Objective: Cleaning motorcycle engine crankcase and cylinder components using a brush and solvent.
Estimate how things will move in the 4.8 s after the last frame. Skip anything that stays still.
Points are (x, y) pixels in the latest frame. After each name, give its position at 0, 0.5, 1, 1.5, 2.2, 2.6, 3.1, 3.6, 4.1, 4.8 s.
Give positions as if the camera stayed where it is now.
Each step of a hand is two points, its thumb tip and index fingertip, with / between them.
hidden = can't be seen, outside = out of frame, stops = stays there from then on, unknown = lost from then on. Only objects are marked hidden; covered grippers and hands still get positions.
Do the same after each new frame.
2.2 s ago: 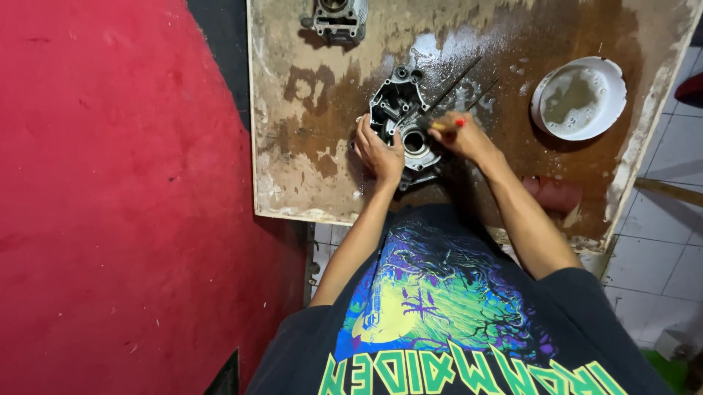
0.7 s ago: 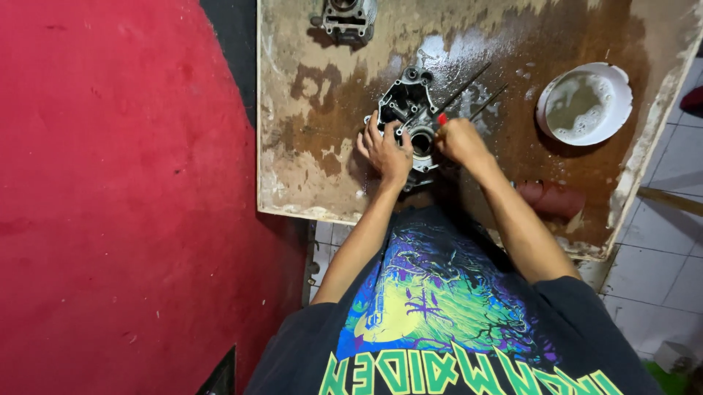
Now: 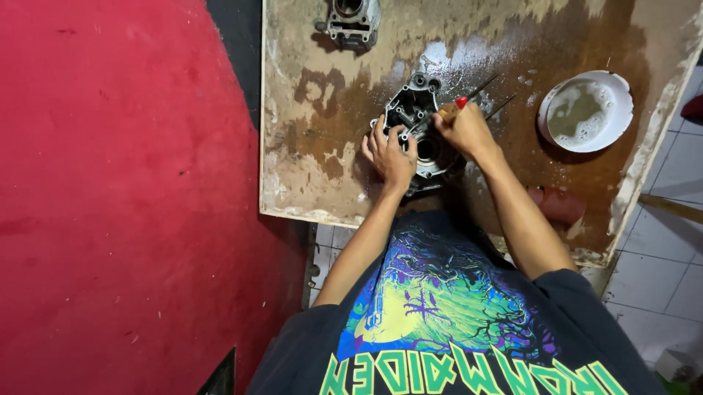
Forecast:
yellow paintbrush with red tip: (446, 113) (463, 113) (457, 118) (457, 115) (445, 118) (454, 134) (444, 134) (434, 148) (432, 145) (435, 99)
left hand: (410, 136)/(401, 128) (418, 147)/(396, 124) (413, 178)/(401, 136) (408, 173)/(400, 137) (410, 168)/(397, 125) (399, 162)/(394, 125) (417, 176)/(375, 133) (414, 174)/(377, 133) (414, 176)/(377, 137) (462, 193)/(410, 132)
right hand: (437, 124)/(447, 128) (446, 120)/(449, 121) (434, 121)/(435, 128) (434, 125)/(433, 133) (439, 109)/(448, 112) (441, 150)/(448, 151) (428, 130)/(431, 135) (415, 145)/(422, 147) (416, 149)/(424, 152) (420, 103)/(421, 96)

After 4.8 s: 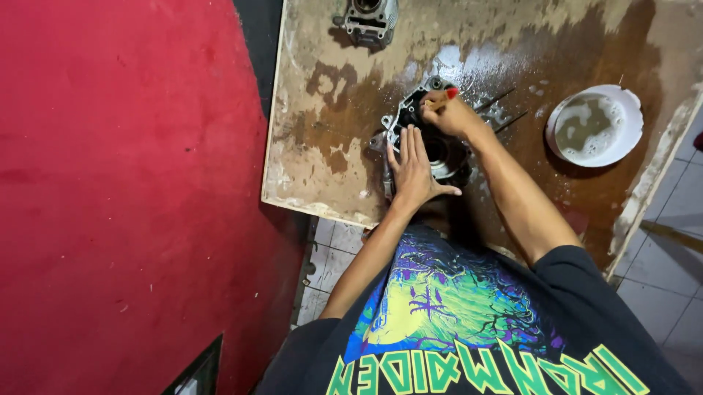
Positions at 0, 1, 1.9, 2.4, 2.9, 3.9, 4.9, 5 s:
yellow paintbrush with red tip: (438, 103) (581, 103) (620, 140) (590, 133) (456, 106) (418, 126) (414, 117) (413, 113)
left hand: (460, 195)/(413, 131) (458, 190)/(420, 134) (464, 190)/(422, 137) (465, 189)/(427, 136) (465, 188)/(428, 135) (457, 179)/(433, 143) (457, 190)/(440, 173) (458, 188)/(441, 171)
right hand: (424, 105)/(425, 99) (561, 95)/(554, 92) (607, 133)/(609, 133) (577, 121)/(574, 118) (442, 105)/(442, 100) (414, 128)/(418, 123) (416, 127)/(415, 125) (413, 127)/(412, 123)

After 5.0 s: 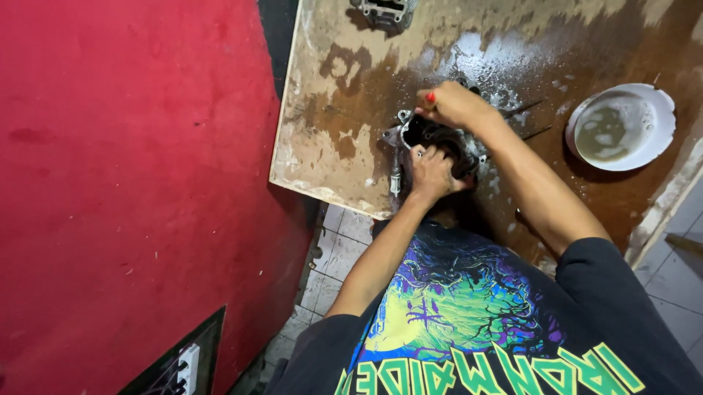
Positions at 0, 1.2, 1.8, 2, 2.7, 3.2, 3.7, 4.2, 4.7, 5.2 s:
yellow paintbrush with red tip: (426, 104) (512, 129) (490, 126) (483, 125) (464, 145) (484, 131) (457, 142) (481, 118) (411, 100) (436, 97)
left hand: (466, 186)/(449, 166) (467, 188)/(453, 162) (433, 186)/(430, 127) (433, 186)/(430, 128) (432, 187)/(431, 129) (433, 185)/(430, 128) (433, 185)/(431, 128) (434, 187)/(431, 129) (435, 178)/(438, 133) (431, 174)/(444, 159)
right hand: (425, 118)/(424, 115) (489, 123)/(490, 119) (476, 129)/(476, 136) (470, 132)/(473, 143) (462, 143)/(467, 145) (467, 134)/(469, 139) (448, 137)/(450, 143) (470, 120)/(472, 122) (412, 97)/(416, 91) (417, 102)/(416, 94)

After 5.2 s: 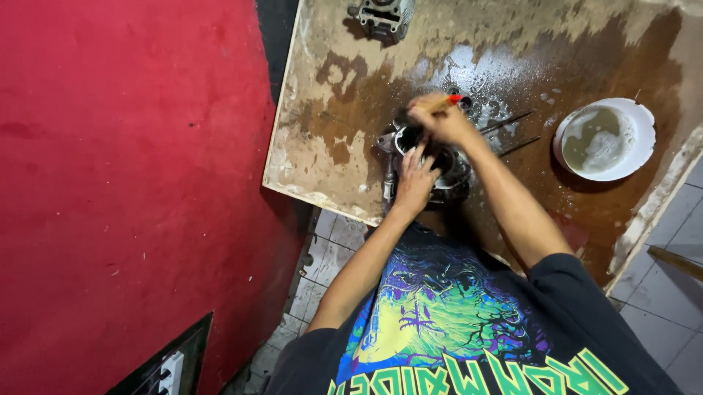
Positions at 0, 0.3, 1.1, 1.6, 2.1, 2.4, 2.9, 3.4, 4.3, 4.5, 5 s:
yellow paintbrush with red tip: (433, 106) (422, 109) (606, 137) (610, 159) (633, 171) (584, 169) (484, 147) (501, 150) (485, 133) (474, 156) (468, 142)
right hand: (414, 110)/(414, 103) (416, 107)/(415, 107) (600, 129)/(598, 125) (600, 157)/(604, 156) (628, 161)/(630, 162) (565, 158)/(564, 151) (478, 151)/(471, 141) (486, 144)/(491, 139) (475, 132)/(479, 132) (463, 162)/(468, 161) (459, 147)/(464, 142)

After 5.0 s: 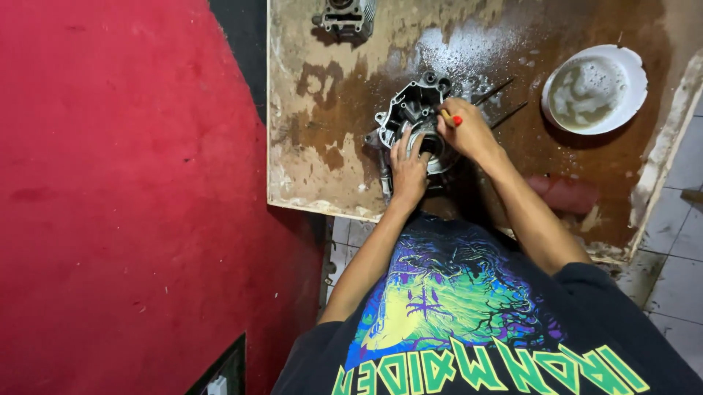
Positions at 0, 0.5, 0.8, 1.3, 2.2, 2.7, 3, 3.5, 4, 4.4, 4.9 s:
yellow paintbrush with red tip: (447, 116) (459, 111) (445, 124) (469, 113) (448, 121) (428, 135) (446, 121) (421, 159) (444, 136) (442, 117) (449, 142)
left hand: (421, 163)/(429, 154) (426, 176)/(430, 157) (424, 172)/(427, 159) (423, 173)/(429, 158) (421, 172)/(423, 138) (422, 171)/(403, 126) (425, 176)/(401, 125) (418, 161)/(401, 129) (429, 178)/(393, 140) (424, 182)/(398, 145) (422, 183)/(403, 148)
right hand: (438, 124)/(443, 118) (458, 121)/(458, 114) (446, 140)/(447, 135) (455, 125)/(457, 131) (435, 138)/(445, 146) (437, 141)/(439, 140) (436, 131)/(441, 141) (421, 158)/(425, 155) (426, 126)/(424, 128) (433, 133)/(435, 135) (433, 133)/(430, 132)

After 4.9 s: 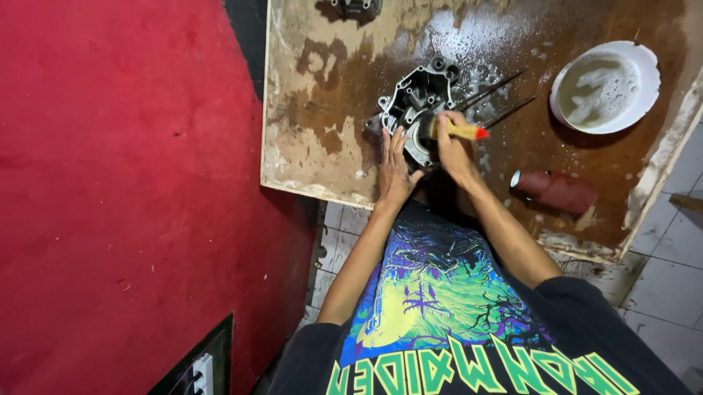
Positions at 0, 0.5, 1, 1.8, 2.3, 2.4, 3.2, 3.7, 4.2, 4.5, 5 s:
metal engine crankcase half with long studs: (422, 120) (422, 121) (421, 123) (422, 102) (429, 139) (429, 138) (457, 138) (465, 142) (442, 140) (418, 135) (415, 148)
yellow paintbrush with red tip: (454, 131) (438, 123) (476, 106) (590, 159) (628, 112) (619, 108) (618, 109) (601, 122) (622, 113) (652, 113) (590, 109)
left hand: (423, 172)/(406, 134) (425, 169)/(405, 135) (426, 174)/(407, 137) (459, 164)/(425, 128) (435, 151)/(428, 137) (431, 143)/(426, 140) (446, 163)/(422, 140) (474, 166)/(470, 160) (462, 190)/(421, 146) (422, 167)/(384, 129) (401, 171)/(391, 125)
right hand: (438, 120)/(435, 120) (422, 120)/(424, 130) (463, 106)/(465, 108) (570, 142)/(568, 141) (628, 104)/(632, 100) (618, 98)/(623, 95) (614, 100)/(612, 103) (607, 111)/(607, 108) (621, 102)/(626, 99) (672, 100)/(659, 94) (566, 106)/(572, 92)

